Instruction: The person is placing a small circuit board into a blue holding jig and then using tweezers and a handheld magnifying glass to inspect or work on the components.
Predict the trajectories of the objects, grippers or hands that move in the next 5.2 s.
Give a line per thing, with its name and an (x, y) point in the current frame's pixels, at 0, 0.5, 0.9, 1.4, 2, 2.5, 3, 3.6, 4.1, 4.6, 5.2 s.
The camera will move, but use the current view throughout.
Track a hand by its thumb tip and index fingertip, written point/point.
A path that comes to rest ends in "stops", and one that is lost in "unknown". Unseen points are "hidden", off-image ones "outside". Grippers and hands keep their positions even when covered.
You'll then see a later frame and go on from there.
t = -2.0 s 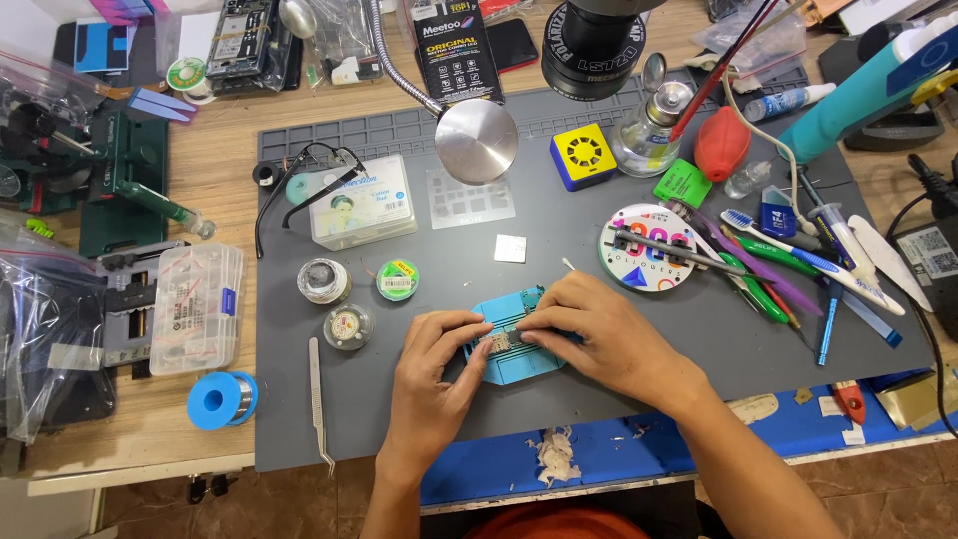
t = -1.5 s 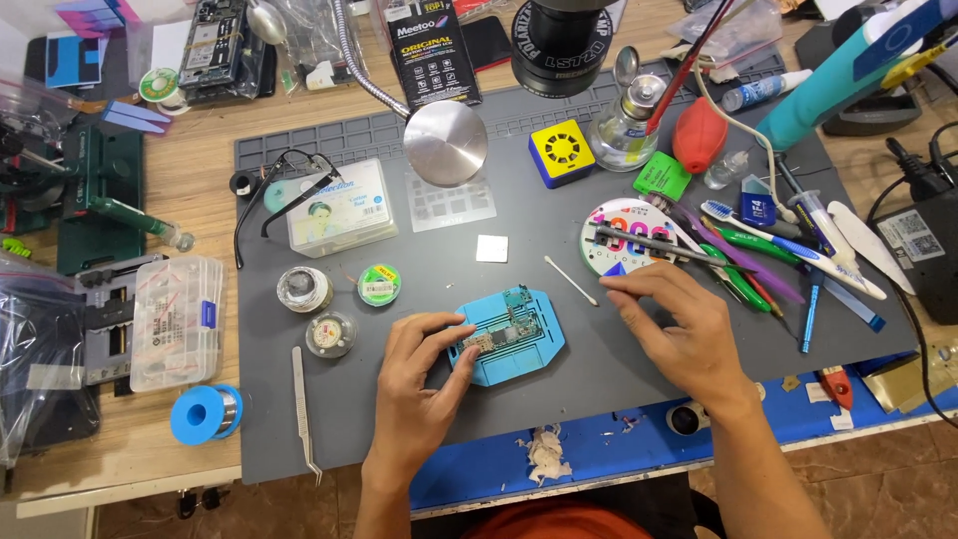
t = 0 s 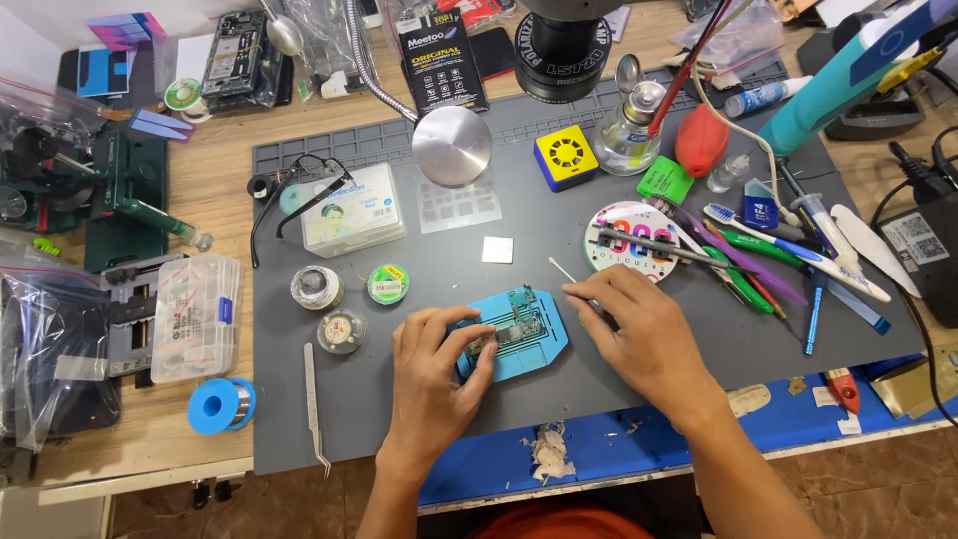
left hand: (492, 346)/(490, 330) (493, 348)/(488, 323) (512, 385)/(478, 312) (516, 378)/(485, 303) (530, 413)/(466, 344) (466, 377)/(467, 351) (469, 335)/(475, 309) (467, 337)/(474, 312) (494, 351)/(495, 323) stops
right hand: (577, 302)/(567, 288) (592, 303)/(583, 284) (593, 304)/(586, 284) (595, 304)/(589, 285) (549, 347)/(544, 306) (520, 392)/(536, 292) (531, 338)/(527, 317) (521, 335)/(522, 326) (536, 363)/(529, 326) (519, 405)/(516, 333) (517, 404)/(516, 332)

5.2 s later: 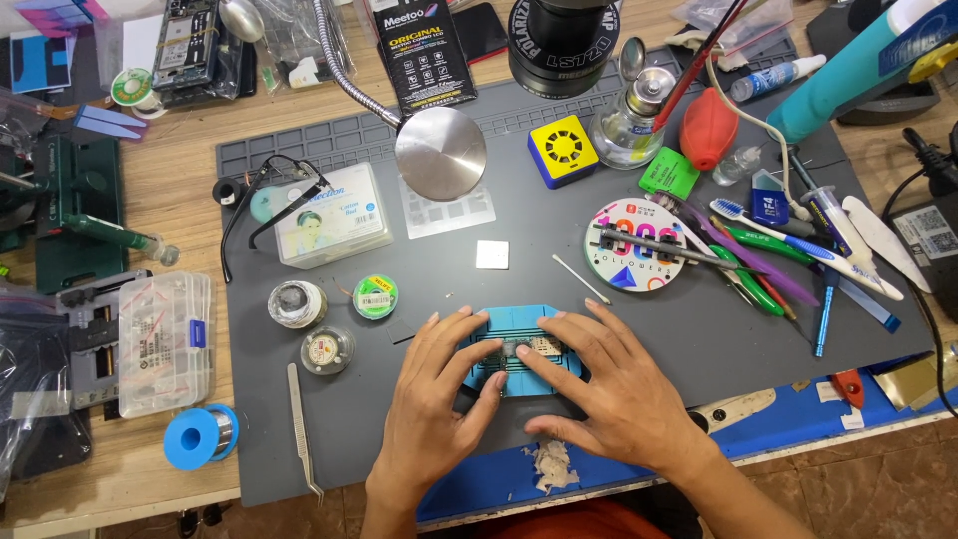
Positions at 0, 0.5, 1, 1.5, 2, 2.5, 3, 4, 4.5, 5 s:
small circuit board: (513, 349) (516, 348) (520, 348) (522, 346) (519, 345) (483, 265) (486, 264) (516, 342) stops
left hand: (500, 374)/(498, 342) (501, 376)/(496, 338) (511, 357)/(507, 341) (518, 359)/(511, 338) (504, 357)/(487, 324) (464, 273)/(476, 244) (466, 272)/(475, 249) (504, 375)/(483, 323) (292, 386)/(261, 384) (295, 412)/(299, 384)
right hand: (521, 427)/(519, 351) (529, 417)/(533, 339) (541, 364)/(537, 330) (532, 358)/(529, 329) (540, 350)/(539, 326) (513, 267)/(502, 246) (509, 276)/(505, 247) (536, 350)/(531, 321) (623, 322)/(614, 304) (744, 299)/(748, 284)

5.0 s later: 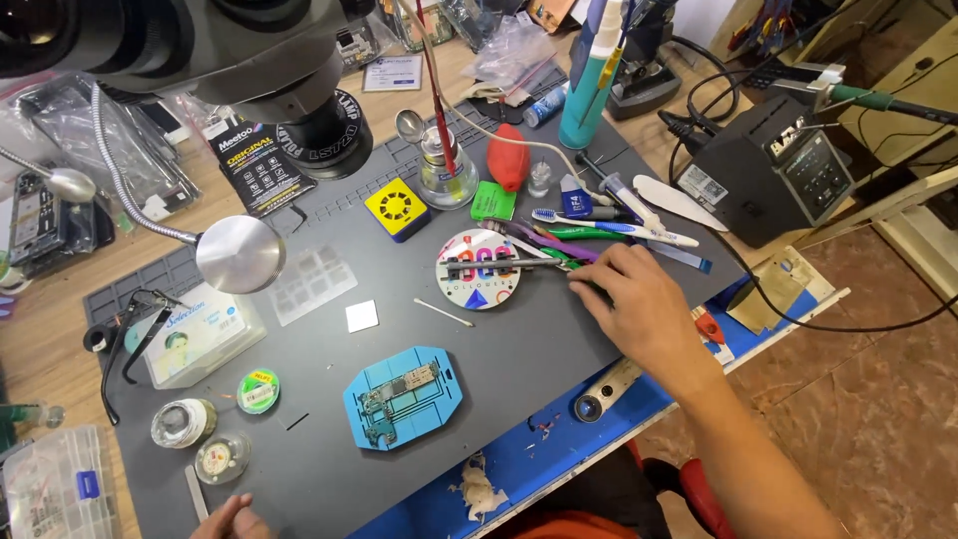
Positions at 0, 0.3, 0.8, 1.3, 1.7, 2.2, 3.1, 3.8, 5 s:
straight metal tweezers: (566, 274) (566, 274) (566, 274) (566, 274) (566, 274) (566, 274) (600, 310) (422, 442) (287, 440)
left hand: (239, 530)/(239, 499) (287, 511)/(290, 473) (317, 486)/(315, 473) (313, 485)/(312, 472) outside outside outside/(147, 524) (377, 501)/(344, 445) (320, 434)/(307, 418)
right hand: (575, 289)/(575, 275) (564, 271)/(583, 265) (577, 266)/(588, 271) (586, 313)/(587, 310) (526, 317)/(522, 313) (550, 317)/(547, 315) (620, 346)/(623, 330) (455, 441)/(430, 419) (426, 437)/(398, 347)

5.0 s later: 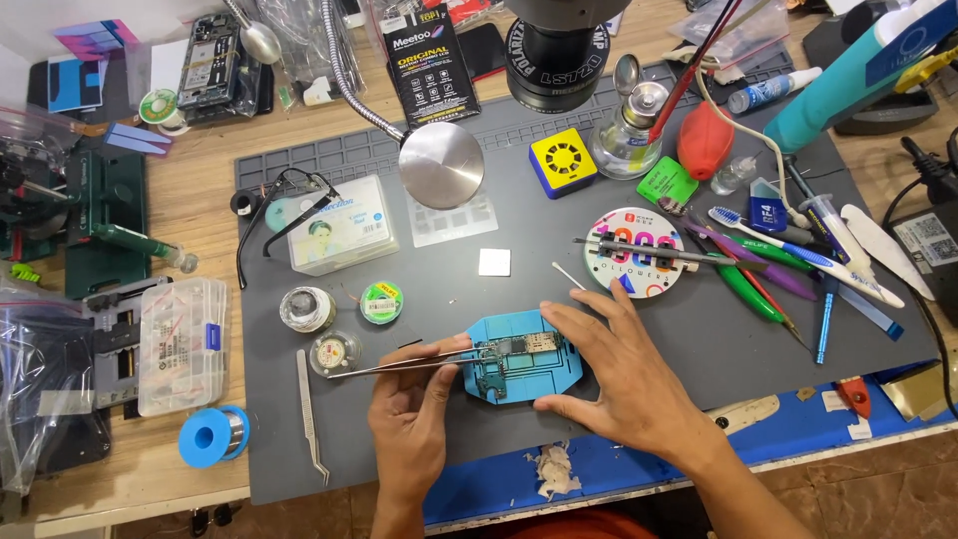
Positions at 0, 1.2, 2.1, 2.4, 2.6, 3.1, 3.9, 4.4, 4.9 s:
straight metal tweezers: (407, 364) (621, 351) (614, 355) (618, 355) (618, 355) (606, 356) (605, 356) (623, 352) (621, 349)
left hand: (449, 370)/(439, 351) (532, 406)/(487, 318) stops
right hand: (537, 406)/(544, 310) (551, 357)/(555, 341) (547, 361)/(549, 343) (549, 361)/(551, 343) (547, 361)/(551, 343) (540, 362)/(542, 344) (538, 362)/(540, 347) (553, 356)/(555, 341) (551, 353)/(553, 336)

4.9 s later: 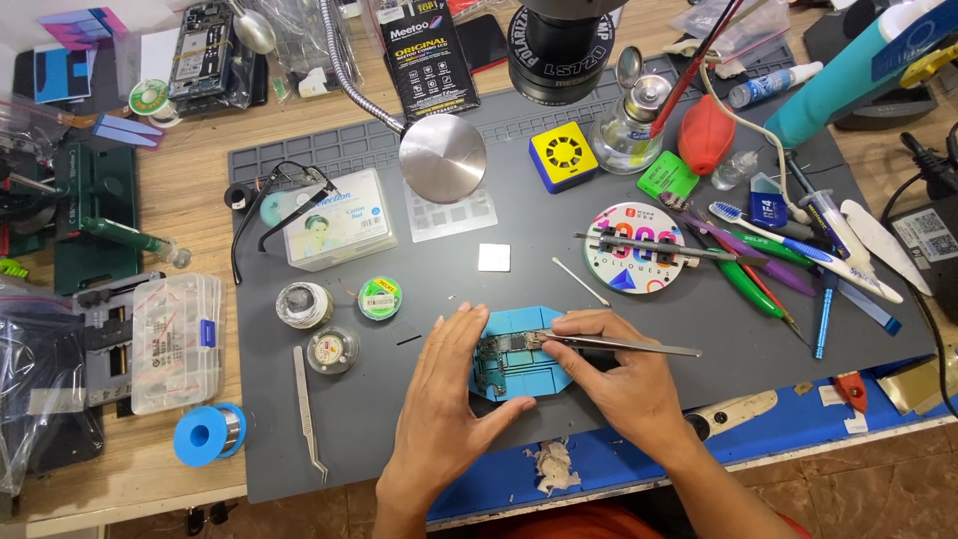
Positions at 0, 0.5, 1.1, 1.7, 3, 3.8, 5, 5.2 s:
straight metal tweezers: (621, 344) (621, 345) (621, 346) (633, 347) (855, 252) (708, 430) hidden hidden
handheld magnifying glass: (732, 413) (732, 413) (732, 413) (732, 413) (732, 413) (719, 404) (624, 329) (598, 352)
left hand: (530, 399)/(486, 313) (531, 400)/(486, 312) (531, 400)/(486, 312) (531, 400)/(485, 310) (525, 396)/(477, 307) (510, 383)/(471, 318) (565, 393)/(475, 308) (545, 422)/(497, 314)
right hand: (551, 348)/(552, 331) (551, 348)/(552, 333) (550, 349)/(552, 334) (558, 346)/(562, 328) (829, 247)/(830, 231) (750, 443)/(713, 407) (624, 341)/(620, 338) (585, 389)/(611, 328)

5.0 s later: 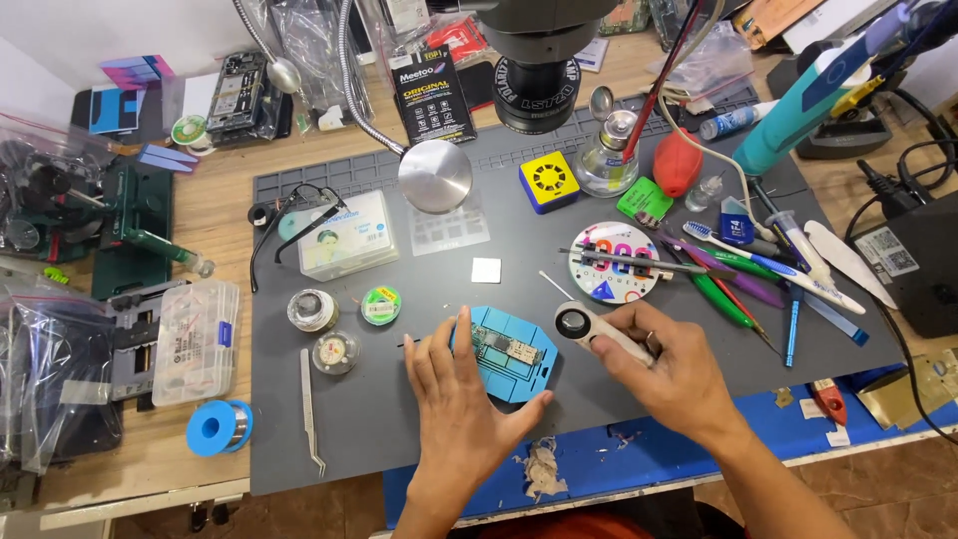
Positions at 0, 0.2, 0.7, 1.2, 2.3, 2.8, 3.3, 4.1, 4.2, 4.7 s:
straight metal tweezers: hidden hidden (590, 407) (558, 449) (632, 335) stops
handheld magnifying glass: (602, 334) (580, 357) (543, 376) (520, 383) (479, 388) (484, 389) (482, 388) (477, 390) stops
left hand: (550, 395)/(465, 312) (530, 422)/(485, 318) (522, 424)/(478, 316) (514, 408)/(518, 372) (486, 409)/(475, 367) (488, 407)/(479, 369) (487, 406)/(478, 368) (482, 407)/(472, 368) stops
right hand: (600, 343)/(598, 342) (567, 389)/(592, 334) (547, 398)/(549, 350) (526, 406)/(544, 376) (611, 319)/(595, 327) stops

